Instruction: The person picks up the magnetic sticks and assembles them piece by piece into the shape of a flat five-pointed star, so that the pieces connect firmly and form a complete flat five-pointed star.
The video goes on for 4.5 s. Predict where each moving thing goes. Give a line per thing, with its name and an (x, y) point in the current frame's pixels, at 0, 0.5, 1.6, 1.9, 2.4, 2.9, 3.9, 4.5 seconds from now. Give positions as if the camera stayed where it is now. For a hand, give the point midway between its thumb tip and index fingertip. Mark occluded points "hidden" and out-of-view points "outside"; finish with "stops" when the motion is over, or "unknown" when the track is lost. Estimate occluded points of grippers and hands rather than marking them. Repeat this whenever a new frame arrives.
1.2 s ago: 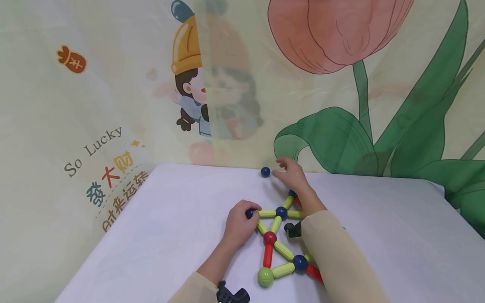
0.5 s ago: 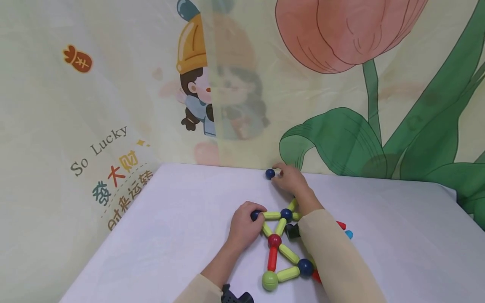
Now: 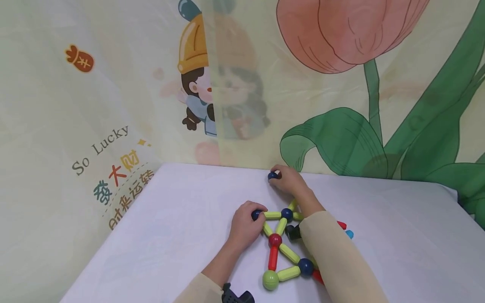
dark blue magnetic ball: (273, 176) (280, 167) (305, 161) (317, 166) (336, 180) (348, 202) (355, 232) (354, 232)
right hand: (270, 177) (278, 165) (305, 159) (317, 164) (337, 178) (348, 201) (353, 231) (351, 232)

